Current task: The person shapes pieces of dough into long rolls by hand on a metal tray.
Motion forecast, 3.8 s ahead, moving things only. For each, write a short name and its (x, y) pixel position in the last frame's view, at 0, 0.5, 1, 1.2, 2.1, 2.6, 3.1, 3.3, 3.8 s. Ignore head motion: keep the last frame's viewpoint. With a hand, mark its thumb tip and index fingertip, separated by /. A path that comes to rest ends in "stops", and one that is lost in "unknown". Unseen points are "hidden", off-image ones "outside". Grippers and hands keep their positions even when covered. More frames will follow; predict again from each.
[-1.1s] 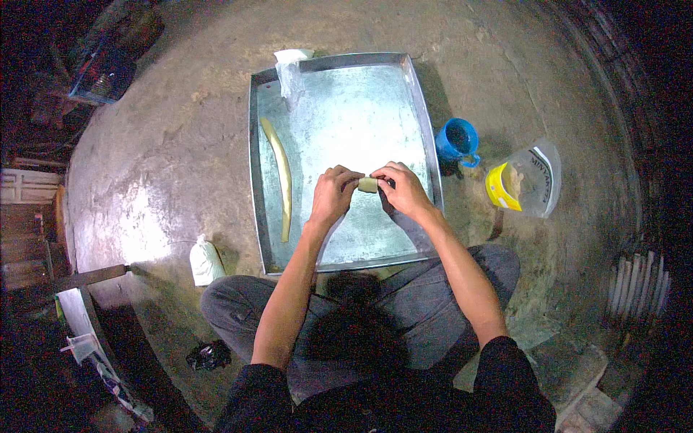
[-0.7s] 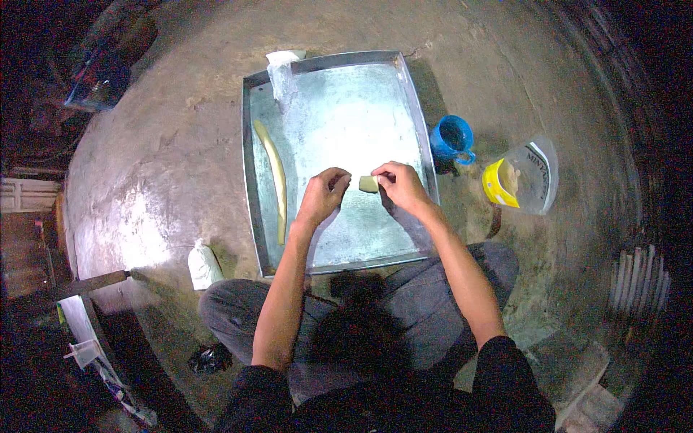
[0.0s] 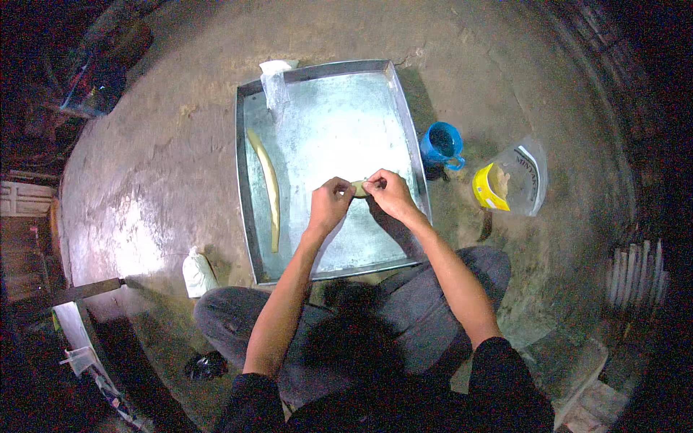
small pale dough piece: (360, 188) (357, 203) (360, 193) (359, 175) (360, 166) (355, 177) (343, 189) stops
left hand: (352, 187)/(349, 189) (344, 191)/(337, 191) (341, 191)/(337, 189) (351, 179)/(350, 177) (353, 175)/(350, 163) (339, 180)/(335, 182) (341, 197)/(336, 183) (338, 194)/(335, 184) (330, 190)/(324, 180)
right hand: (365, 184)/(370, 183) (369, 185)/(374, 177) (362, 200)/(365, 187) (366, 178)/(363, 177) (367, 170)/(360, 173) (368, 178)/(362, 177) (356, 200)/(354, 185) (353, 200)/(354, 184) (363, 189)/(370, 180)

